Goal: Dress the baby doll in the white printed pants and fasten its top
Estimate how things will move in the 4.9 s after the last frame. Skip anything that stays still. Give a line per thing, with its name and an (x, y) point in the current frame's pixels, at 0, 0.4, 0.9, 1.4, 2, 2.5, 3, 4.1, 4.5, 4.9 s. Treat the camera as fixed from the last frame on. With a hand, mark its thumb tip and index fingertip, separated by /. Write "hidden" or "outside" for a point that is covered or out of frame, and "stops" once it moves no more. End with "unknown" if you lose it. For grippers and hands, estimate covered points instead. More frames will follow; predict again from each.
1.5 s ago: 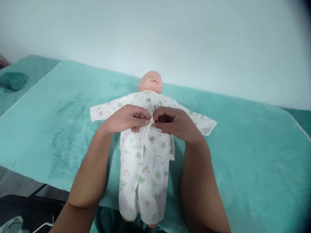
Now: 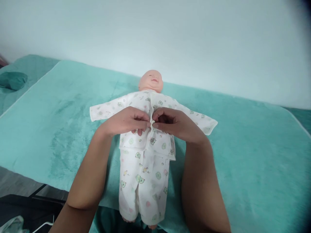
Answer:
baby doll in white printed top and pants: (147, 137) (147, 137) (148, 139) (149, 146) (151, 152) (154, 150) (146, 131) (147, 131) (146, 129) (146, 133)
left hand: (149, 126)/(147, 132) (146, 126)/(146, 133) (152, 130)/(149, 133) (120, 154)/(129, 148) (128, 158)/(134, 150) (128, 157)/(128, 155) (96, 119)/(94, 107) (102, 112)/(102, 102) (98, 115)/(93, 103) (95, 129)/(90, 117)
right hand: (152, 124)/(154, 123) (151, 125)/(155, 123) (153, 114)/(159, 121) (162, 162)/(165, 155) (179, 154)/(175, 156) (157, 165)/(152, 169) (198, 127)/(209, 121) (192, 121)/(191, 113) (189, 122)/(197, 113) (182, 165)/(189, 149)

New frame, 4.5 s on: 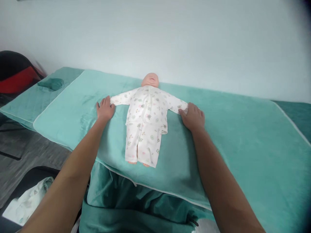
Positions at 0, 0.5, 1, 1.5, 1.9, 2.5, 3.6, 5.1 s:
left hand: (112, 104)/(109, 97) (110, 113)/(107, 105) (110, 115)/(111, 111) stops
right hand: (181, 110)/(188, 104) (172, 136)/(178, 126) (143, 164)/(148, 165) (153, 171)/(154, 169) (138, 159)/(136, 156) (136, 164)/(134, 168) (135, 163)/(133, 158) (148, 99)/(151, 94)

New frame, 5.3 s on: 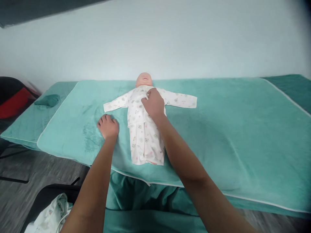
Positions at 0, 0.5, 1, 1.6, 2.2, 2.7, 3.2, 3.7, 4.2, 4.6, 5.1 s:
left hand: (112, 120)/(111, 116) (112, 120)/(111, 116) (112, 120)/(111, 117) (112, 121)/(111, 117) (112, 120)/(111, 117) (114, 121)/(110, 111) (115, 120)/(112, 111) (114, 113)/(110, 104) (115, 118)/(112, 109) (132, 119)/(129, 114) (138, 112)/(135, 104)
right hand: (146, 99)/(147, 94) (147, 98)/(147, 96) (146, 100)/(144, 99) (151, 108)/(148, 108) (166, 129)/(164, 126) (165, 114)/(164, 110) (175, 110)/(188, 103) (177, 107)/(185, 98) (168, 114)/(166, 104) (171, 115)/(166, 115) (158, 109)/(156, 115)

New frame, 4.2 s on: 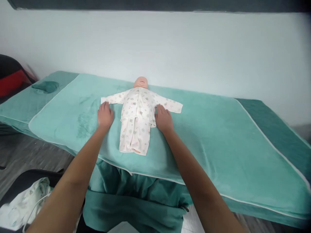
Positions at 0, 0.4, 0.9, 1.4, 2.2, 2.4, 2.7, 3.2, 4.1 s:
baby doll in white printed top and pants: (138, 112) (138, 112) (138, 108) (138, 106) (135, 107) (133, 107) (132, 106) (135, 107) (135, 107)
left hand: (111, 111)/(110, 103) (126, 114)/(124, 109) (132, 108)/(130, 101) (126, 107)/(127, 103) (125, 138)/(126, 133) (121, 137)/(123, 133) (116, 139)/(119, 136) (114, 150)/(116, 150) (129, 140)/(129, 140)
right hand: (157, 115)/(157, 106) (159, 115)/(156, 115) (150, 109)/(148, 114) (150, 108)/(148, 109) (128, 140)/(127, 136) (126, 138)/(124, 139) (132, 142)/(128, 137) (147, 153)/(144, 150) (131, 192)/(126, 192)

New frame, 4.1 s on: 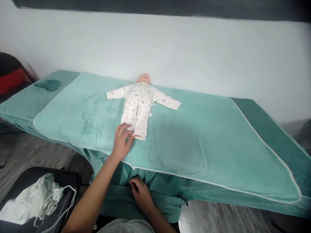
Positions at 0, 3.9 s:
left hand: (133, 135)/(133, 135) (128, 180)/(135, 168)
right hand: (134, 185)/(129, 185) (162, 127)/(170, 114)

